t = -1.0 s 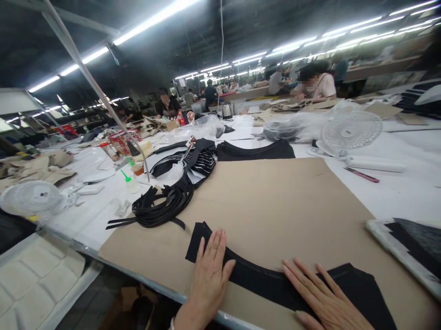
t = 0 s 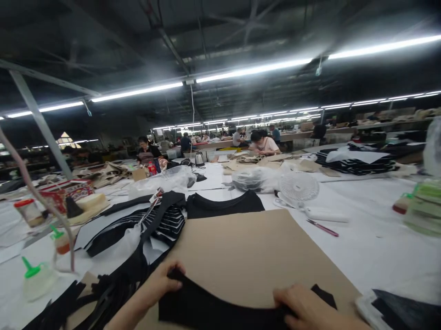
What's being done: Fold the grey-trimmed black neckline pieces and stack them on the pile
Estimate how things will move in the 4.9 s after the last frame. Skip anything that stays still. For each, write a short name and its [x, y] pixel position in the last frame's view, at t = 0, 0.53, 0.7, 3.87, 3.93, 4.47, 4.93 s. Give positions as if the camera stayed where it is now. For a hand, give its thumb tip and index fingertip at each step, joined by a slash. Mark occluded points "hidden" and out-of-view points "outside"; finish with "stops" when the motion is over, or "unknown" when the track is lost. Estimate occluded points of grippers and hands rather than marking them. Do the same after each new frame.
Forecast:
black neckline piece with folded edge: [234, 318] [220, 207] [219, 206] [222, 210] stops
left hand: [178, 285]/[182, 275] [197, 201]/[194, 197] [196, 204]/[195, 194] unknown
right hand: [297, 316]/[282, 313] [244, 204]/[241, 206] [241, 202]/[238, 199] unknown

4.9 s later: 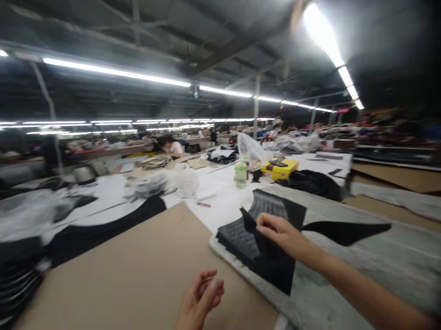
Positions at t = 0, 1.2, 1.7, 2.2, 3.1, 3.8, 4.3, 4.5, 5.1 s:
grey-trimmed black neckline piece: [303, 234] outside outside stops

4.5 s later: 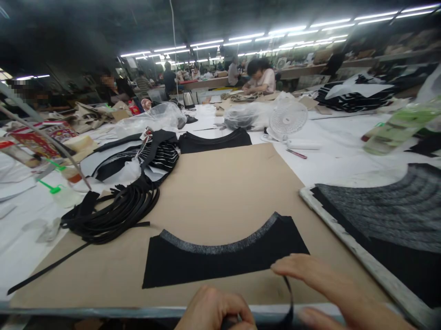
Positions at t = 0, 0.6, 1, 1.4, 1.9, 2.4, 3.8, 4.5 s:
thin black strip: [252, 326] [241, 277] [237, 275] [233, 264] [227, 254] [225, 251] [229, 249] [230, 249]
left hand: [252, 326]/outside [225, 271]/[228, 280] [216, 273]/[218, 281] [217, 261]/[217, 267] [214, 250]/[214, 257] [212, 248]/[211, 255] [213, 249]/[215, 251] [215, 249]/[217, 251]
right hand: [306, 311]/[284, 274] [256, 267]/[259, 283] [256, 268]/[260, 280] [247, 261]/[251, 271] [241, 250]/[243, 256] [238, 246]/[240, 252] [246, 244]/[248, 252] [247, 243]/[248, 252]

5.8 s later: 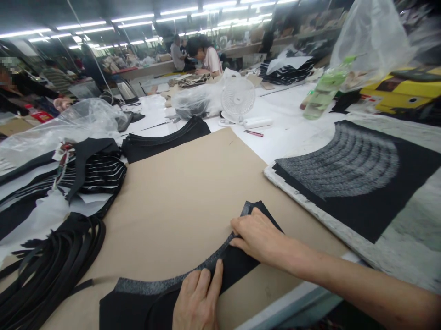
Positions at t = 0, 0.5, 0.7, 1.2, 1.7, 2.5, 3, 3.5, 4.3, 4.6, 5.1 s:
thin black strip: [205, 277] [215, 266] [217, 263] [225, 255] [226, 251] [220, 254] [203, 278] [203, 279] [206, 278] [211, 273] [212, 270]
left hand: [203, 290]/[219, 263] [212, 274]/[225, 255] [217, 269]/[229, 251] [226, 257]/[238, 240] [227, 251]/[241, 235] [237, 260]/[232, 240] [149, 317]/[159, 308] [157, 299]/[154, 317] [153, 295]/[151, 299] [151, 297]/[147, 293] [132, 299]/[136, 289]
right hand: [234, 241]/[238, 238] [248, 223]/[250, 227] [248, 222]/[249, 224] [252, 212]/[252, 212] [252, 207]/[253, 211] [254, 243]/[240, 231] [225, 281]/[208, 271] [217, 286]/[196, 288] [218, 287]/[195, 287] [192, 308]/[165, 306] [192, 305]/[165, 304]

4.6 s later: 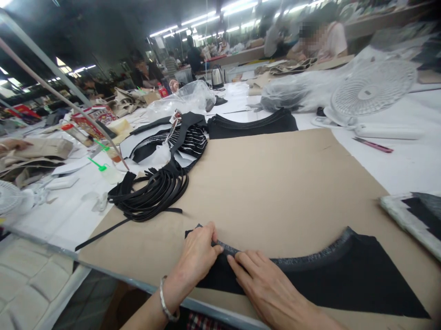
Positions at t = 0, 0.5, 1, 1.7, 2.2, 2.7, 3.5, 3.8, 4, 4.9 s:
left hand: [217, 248]/[215, 242] [202, 239]/[205, 234] [200, 238]/[204, 235] [200, 237]/[203, 233] [197, 235]/[202, 232] [196, 235]/[200, 230] [188, 234]/[198, 226] [199, 239]/[209, 232] [199, 239]/[204, 236] [196, 235]/[208, 240]
right hand: [250, 280]/[229, 262] [248, 278]/[228, 260] [246, 277]/[229, 261] [237, 273]/[224, 257] [221, 260]/[211, 244] [221, 259]/[211, 242] [217, 258]/[210, 247] [214, 251]/[209, 241] [213, 246]/[210, 239] [221, 250]/[212, 249]

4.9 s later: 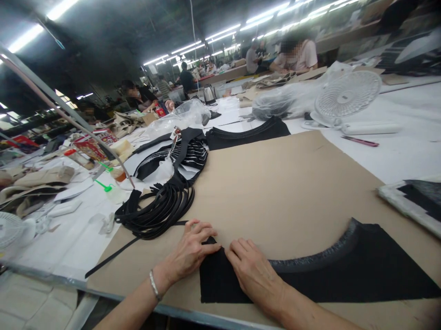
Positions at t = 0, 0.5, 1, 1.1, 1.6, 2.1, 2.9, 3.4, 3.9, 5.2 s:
left hand: [210, 246]/[223, 250] [205, 250]/[217, 250] [204, 260]/[216, 253] [204, 261]/[216, 252] [205, 266]/[215, 252] [205, 267]/[215, 251] [205, 242]/[215, 243] [202, 246]/[212, 245] [200, 248]/[211, 245] [201, 253]/[202, 239]
right hand: [237, 258]/[227, 259] [238, 259]/[226, 257] [220, 249]/[219, 248] [217, 244]/[218, 245] [220, 239]/[220, 245] [219, 242]/[218, 247] [221, 250]/[214, 249] [221, 256]/[213, 253] [224, 257]/[214, 250] [217, 254]/[212, 244]

